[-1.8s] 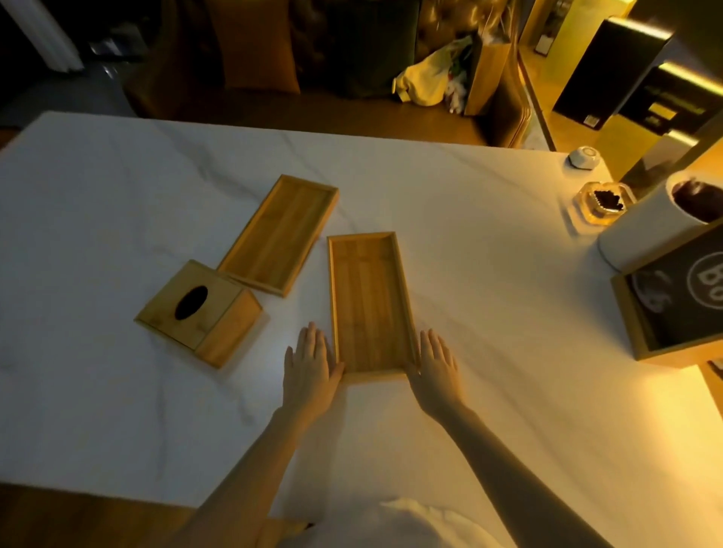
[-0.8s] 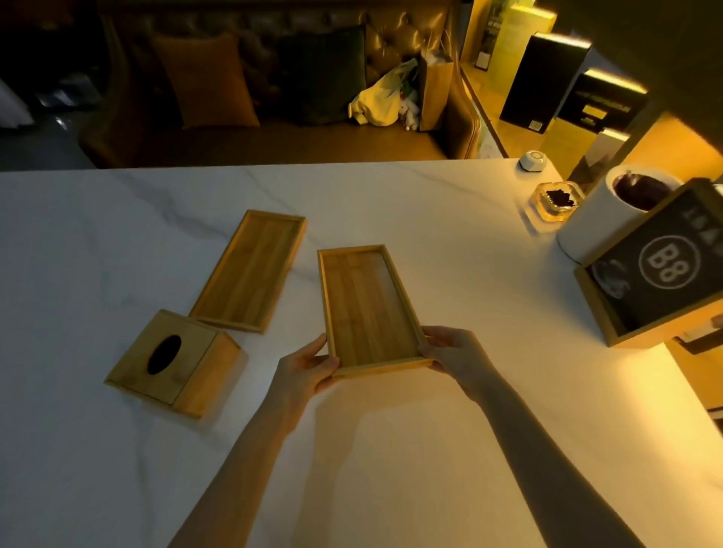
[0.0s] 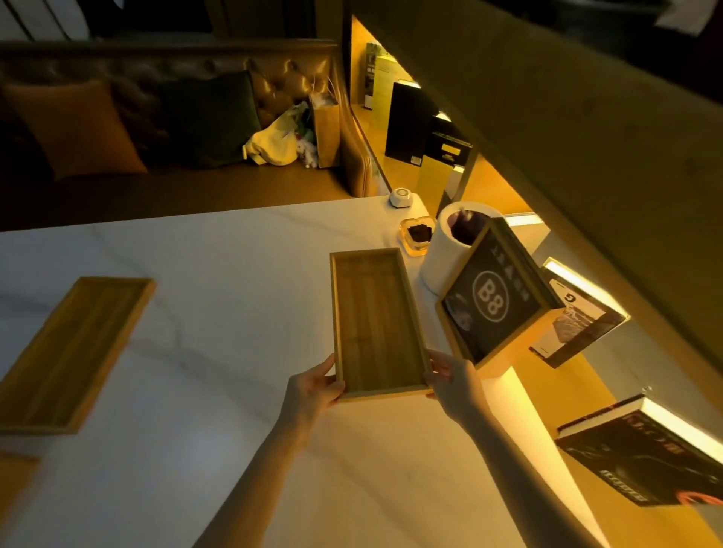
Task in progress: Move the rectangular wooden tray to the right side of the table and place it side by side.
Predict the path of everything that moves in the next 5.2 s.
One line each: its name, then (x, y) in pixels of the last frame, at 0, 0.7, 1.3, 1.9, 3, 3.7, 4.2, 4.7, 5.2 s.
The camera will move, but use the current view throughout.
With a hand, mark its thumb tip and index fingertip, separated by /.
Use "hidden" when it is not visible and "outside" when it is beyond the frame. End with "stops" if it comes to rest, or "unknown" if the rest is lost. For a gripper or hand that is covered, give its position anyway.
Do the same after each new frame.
rectangular wooden tray: (376, 322) (401, 320) (402, 322) (402, 321) (406, 325) (407, 326) (405, 325) stops
left hand: (343, 382)/(338, 357) (369, 369)/(362, 348) (374, 371)/(366, 352) (383, 386)/(368, 355) (392, 391)/(380, 366) (392, 391)/(380, 369) (392, 391)/(381, 370) (386, 378)/(377, 380) (258, 325)/(251, 352)
right hand: (427, 367)/(415, 352) (446, 366)/(440, 348) (448, 368)/(446, 358) (421, 403)/(433, 369) (435, 402)/(450, 367) (436, 401)/(448, 366) (435, 405)/(449, 369) (442, 379)/(446, 380) (335, 310)/(342, 317)

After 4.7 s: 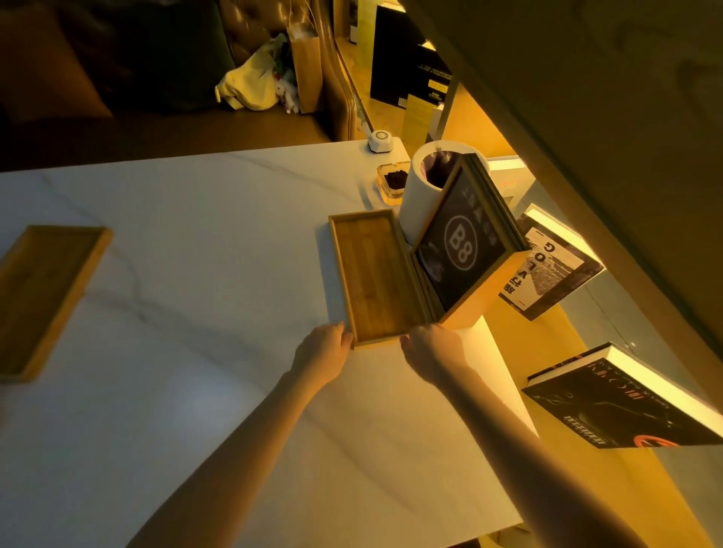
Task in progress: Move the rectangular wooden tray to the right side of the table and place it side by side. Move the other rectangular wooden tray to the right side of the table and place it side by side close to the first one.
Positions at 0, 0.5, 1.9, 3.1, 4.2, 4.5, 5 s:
rectangular wooden tray: (43, 298) (43, 298) (74, 305) (127, 257) (288, 282) stops
left hand: (347, 329)/(340, 332) (191, 271)/(186, 300) outside outside (227, 331)/(230, 313) (234, 332)/(234, 314) (242, 339)/(238, 319)
right hand: (404, 330)/(411, 331) (279, 255)/(291, 264) outside/(10, 370) (87, 322)/(111, 308) (316, 329)/(320, 319) (319, 329)/(324, 318) (325, 333)/(327, 332)

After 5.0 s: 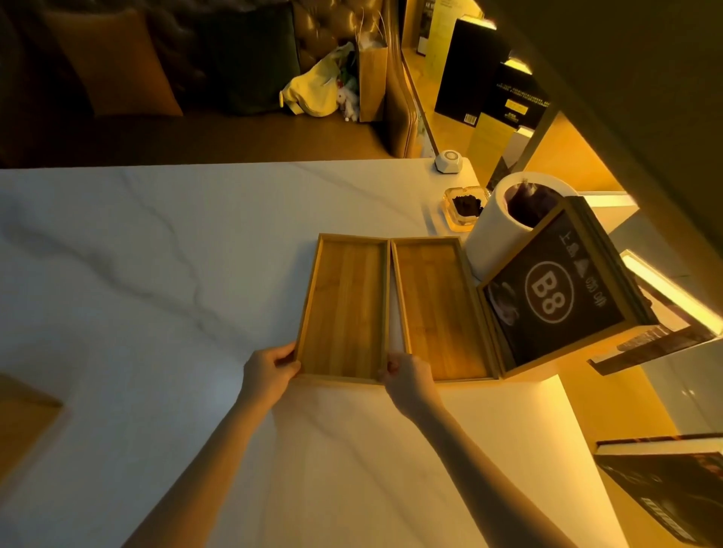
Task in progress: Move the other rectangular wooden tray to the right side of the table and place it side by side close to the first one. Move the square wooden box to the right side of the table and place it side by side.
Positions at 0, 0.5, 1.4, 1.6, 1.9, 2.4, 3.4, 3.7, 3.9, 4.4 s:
left hand: (298, 365)/(294, 342) (302, 368)/(296, 345) (341, 413)/(313, 369) (347, 414)/(318, 373) (351, 413)/(322, 377) (347, 418)/(321, 374) (69, 384)/(80, 393) outside outside outside
right hand: (383, 368)/(383, 366) (386, 371)/(386, 352) (371, 406)/(382, 389) (377, 408)/(386, 392) (378, 419)/(389, 392) (378, 441)/(386, 393) (194, 342)/(215, 357) (1, 373)/(27, 355) outside outside

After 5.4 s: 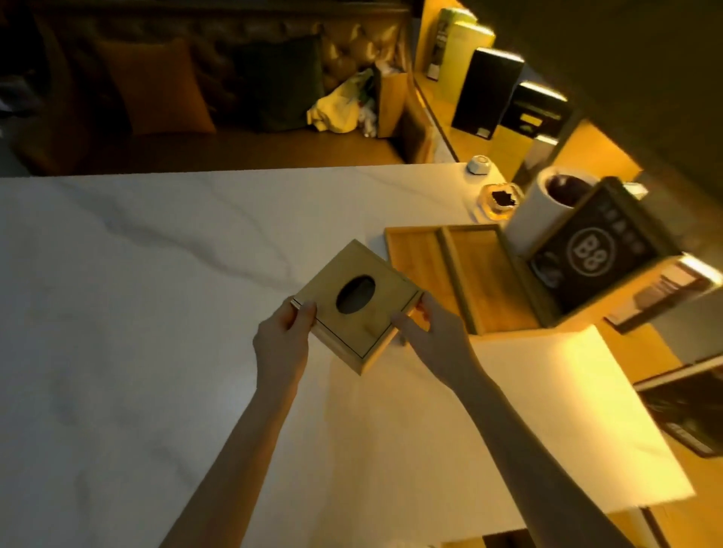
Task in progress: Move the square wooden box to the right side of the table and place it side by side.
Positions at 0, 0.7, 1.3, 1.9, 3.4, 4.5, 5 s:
square wooden tissue box: (357, 303) (558, 363) (580, 389) (580, 389) (618, 369) (621, 354) (622, 353)
left hand: (311, 302)/(321, 316) (518, 354)/(517, 369) (538, 381)/(520, 382) (556, 390)/(517, 354) (613, 384)/(578, 341) (599, 366)/(580, 325) (601, 364)/(581, 324)
right hand: (392, 307)/(397, 287) (595, 367)/(595, 352) (630, 395)/(610, 379) (624, 400)/(621, 388) (606, 394)/(633, 373) (622, 378)/(643, 356) (626, 375)/(646, 353)

